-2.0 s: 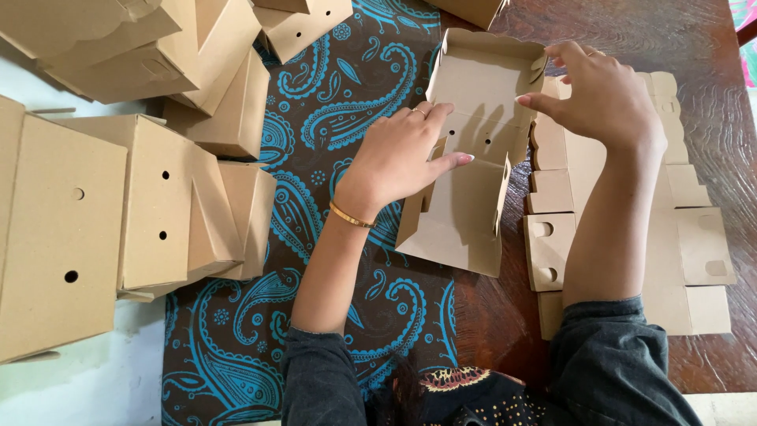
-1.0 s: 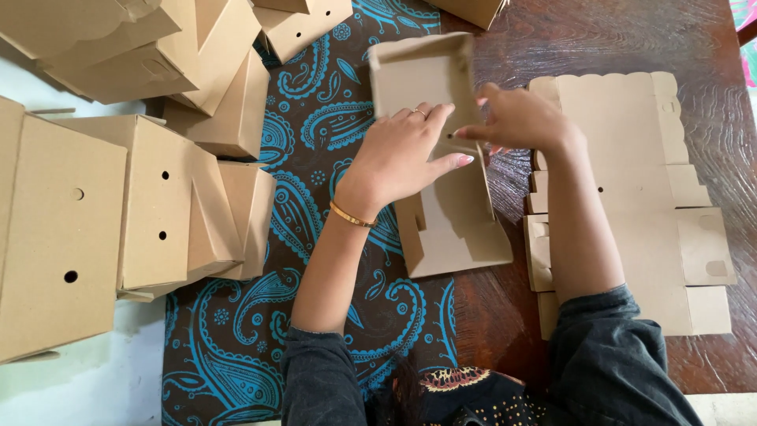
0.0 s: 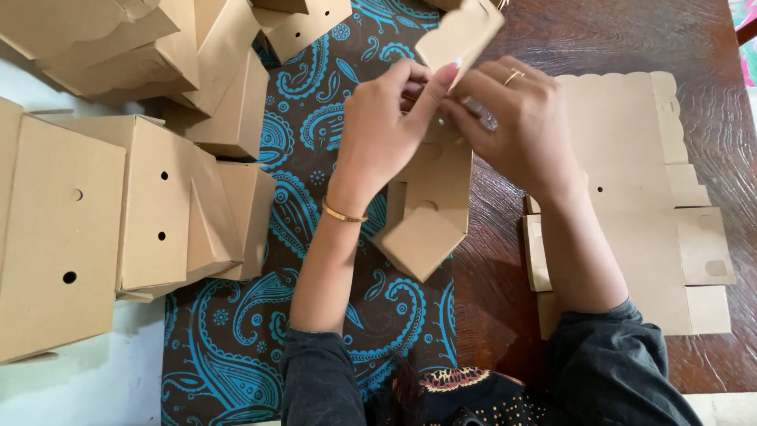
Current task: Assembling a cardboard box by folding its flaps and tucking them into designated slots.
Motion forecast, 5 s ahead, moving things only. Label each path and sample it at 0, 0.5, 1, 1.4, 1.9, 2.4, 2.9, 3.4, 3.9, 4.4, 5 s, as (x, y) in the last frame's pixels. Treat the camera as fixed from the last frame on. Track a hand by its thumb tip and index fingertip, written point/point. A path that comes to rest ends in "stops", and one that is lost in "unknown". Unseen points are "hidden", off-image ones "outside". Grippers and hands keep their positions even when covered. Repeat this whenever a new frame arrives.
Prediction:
brown cardboard box with scalloped lid: (438, 154) (433, 147) (434, 153) (427, 130) (418, 106) (435, 106) (445, 111) (445, 100) (443, 103) stops
left hand: (455, 76)/(439, 98) (440, 78)/(437, 100) (447, 80)/(438, 94) (422, 56)/(408, 55) (402, 44)/(394, 13) (395, 39)/(385, 5) (436, 60)/(425, 11) (454, 81)/(473, 32) (455, 80)/(468, 35) (452, 84)/(470, 41) (446, 80)/(471, 36)
right hand: (447, 94)/(471, 108) (419, 148)/(445, 96) (416, 186)/(446, 88) (408, 163)/(459, 31) (435, 147)/(447, 32) (516, 63)/(525, 74) (514, 62)/(518, 79) (502, 58)/(529, 85) (492, 67)/(521, 91) (489, 72)/(522, 96) (486, 57)/(501, 82)

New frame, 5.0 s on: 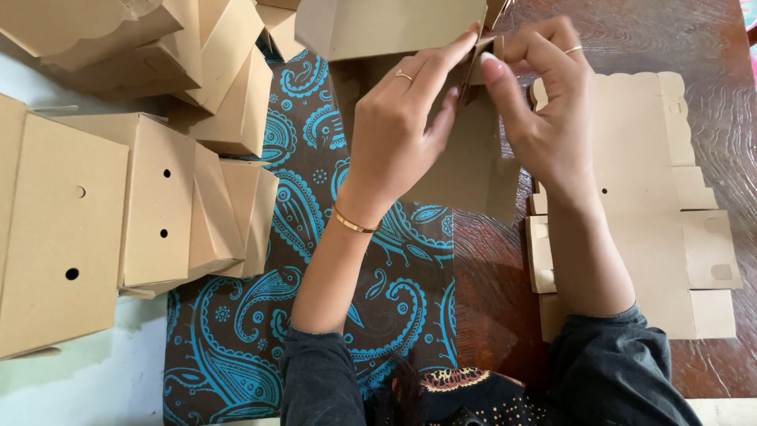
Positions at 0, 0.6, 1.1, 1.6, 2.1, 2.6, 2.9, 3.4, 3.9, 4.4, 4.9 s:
brown cardboard box with scalloped lid: (440, 104) (439, 107) (439, 106) (421, 104) (434, 107) (512, 90) (506, 96) (470, 107) (476, 113) (500, 119) (514, 107)
left hand: (448, 81)/(474, 38) (448, 84)/(457, 20) (450, 87)/(458, 18) (462, 75)/(485, 30) (487, 98)/(503, 33) (406, 44)/(374, 4) (419, 54)/outside (434, 62)/(398, 13) (488, 109)/(448, 19) (506, 136)/(490, 44) (489, 110)/(473, 58)
right hand: (489, 59)/(505, 84) (501, 51)/(511, 36) (500, 55)/(525, 19) (474, 72)/(499, 29) (497, 71)/(500, 58) (637, 9)/(634, 11) (620, 9)/(613, 7) (518, 48)/(522, 57) (469, 86)/(485, 62) (541, 33)/(525, 37) (577, 14)/(563, 38)

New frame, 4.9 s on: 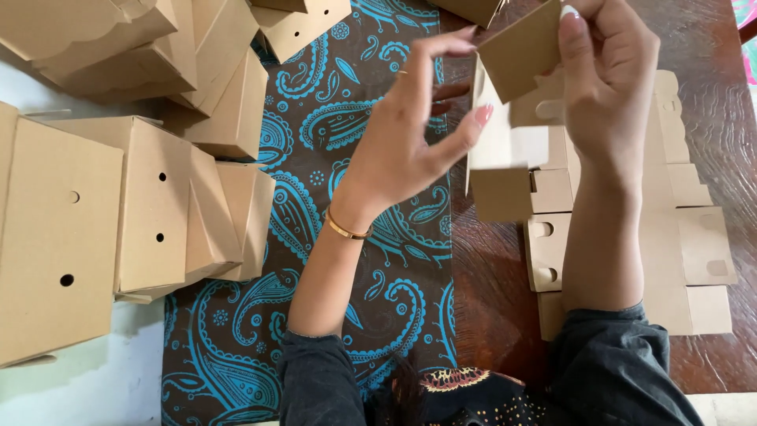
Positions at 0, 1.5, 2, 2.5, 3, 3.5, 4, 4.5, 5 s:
brown cardboard box with scalloped lid: (511, 106) (461, 118) (461, 112) (462, 112) (468, 106) stops
left hand: (486, 109)/(469, 57) (456, 71)/(433, 94) (453, 70)/(434, 89) (462, 78)/(431, 93) (458, 71)/(433, 77) (460, 68)/(440, 64) (465, 73)/(443, 57) (464, 78)/(462, 28) (472, 99)/(473, 24)
right hand: (572, 13)/(559, 37) (462, 83)/(450, 66) (456, 85)/(454, 62) (462, 95)/(454, 68) (454, 96)/(460, 63) (461, 96)/(456, 68) (480, 83)/(453, 65) (478, 83)/(456, 57) (483, 69)/(490, 48)

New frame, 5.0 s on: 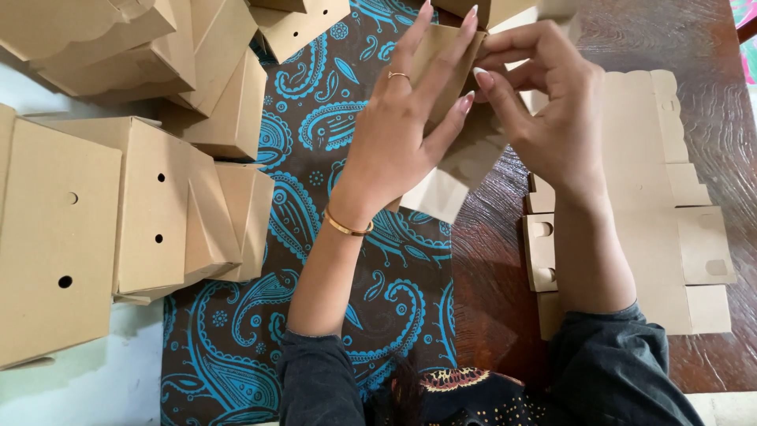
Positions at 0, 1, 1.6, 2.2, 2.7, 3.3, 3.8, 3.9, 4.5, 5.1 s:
brown cardboard box with scalloped lid: (467, 104) (466, 155) (459, 131) (447, 172) (430, 125) (419, 160) (424, 160) (432, 148) (439, 160) (439, 160)
left hand: (470, 99)/(471, 24) (472, 103)/(451, 42) (401, 43)/outside (436, 69)/(446, 46) (450, 78)/(441, 31) (438, 95)/(444, 49) (431, 71)/(421, 68) (435, 75)/(428, 66) (455, 94)/(459, 80) (459, 96)/(464, 81)
right hand: (481, 69)/(487, 48) (501, 73)/(498, 77) (516, 67)/(523, 73) (491, 133)/(487, 112) (498, 125)/(509, 97) (469, 120)/(475, 111) (470, 94)/(482, 99) (478, 77)/(490, 86) (496, 67)/(514, 49) (497, 69)/(513, 54)

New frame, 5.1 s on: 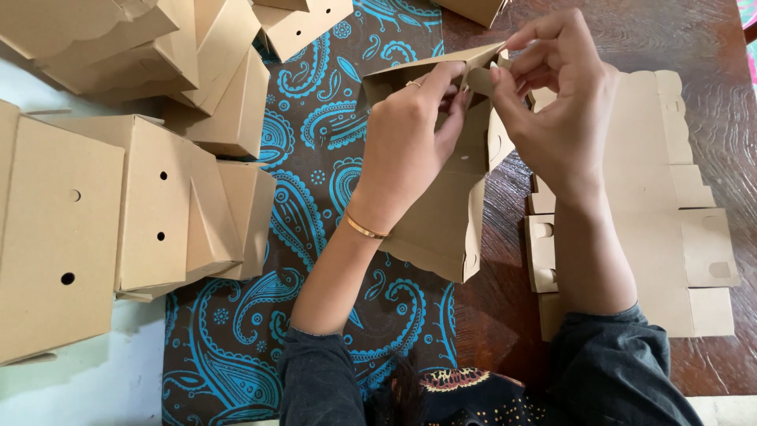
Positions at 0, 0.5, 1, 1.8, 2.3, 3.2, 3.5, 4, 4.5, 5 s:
brown cardboard box with scalloped lid: (440, 160) (440, 160) (439, 154) (443, 156) (443, 156) (438, 154) (450, 142) (527, 125) (473, 95) (491, 94)
left hand: (461, 96)/(466, 80) (467, 96)/(471, 79) (457, 89)/(460, 65) (467, 90)/(469, 67) (463, 82)/(476, 70) (471, 104)/(495, 71) (482, 105)/(505, 61) (468, 74)/(429, 7) (458, 67)/(406, 9) (502, 114)/(484, 19)
right hand: (500, 69)/(516, 54) (495, 70)/(508, 59) (493, 74)/(519, 21) (487, 81)/(511, 40) (481, 83)/(509, 41) (480, 81)/(503, 42) (512, 67)/(512, 29) (671, 19)/(633, 4) (572, 29)/(583, 27) (550, 59)/(553, 33)

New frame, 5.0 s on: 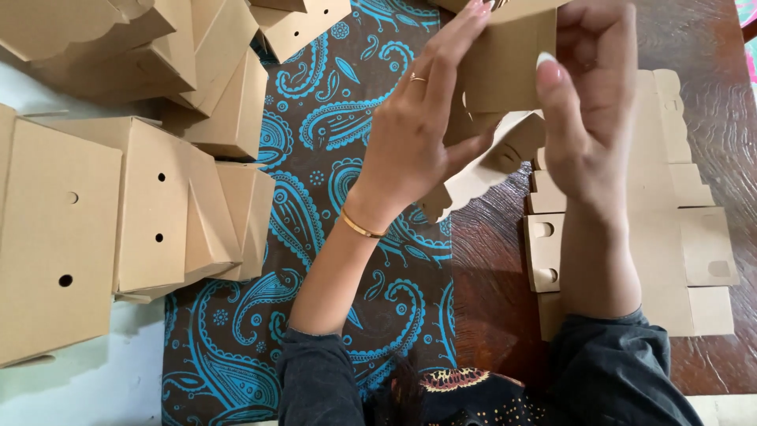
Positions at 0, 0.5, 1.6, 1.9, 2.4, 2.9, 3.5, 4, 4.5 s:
brown cardboard box with scalloped lid: (491, 95) (500, 95) (481, 119) (476, 121) (472, 120) (472, 121) (468, 121) (465, 121) (460, 121)
left hand: (502, 114)/(483, 19) (484, 146)/(505, 32) (490, 86)/(461, 92) (470, 73)/(444, 105) (463, 71)/(434, 107) (466, 76)/(443, 106) (468, 79)/(462, 85) (468, 76)/(457, 82) (466, 70)/(450, 75)
right hand: (550, 60)/(552, 33) (572, 40)/(574, 39) (564, 42)/(563, 44) (503, 73)/(508, 62) (481, 79)/(491, 67) (485, 76)/(495, 75) (490, 69)/(494, 64) (479, 75)/(490, 59) (468, 83)/(469, 55)

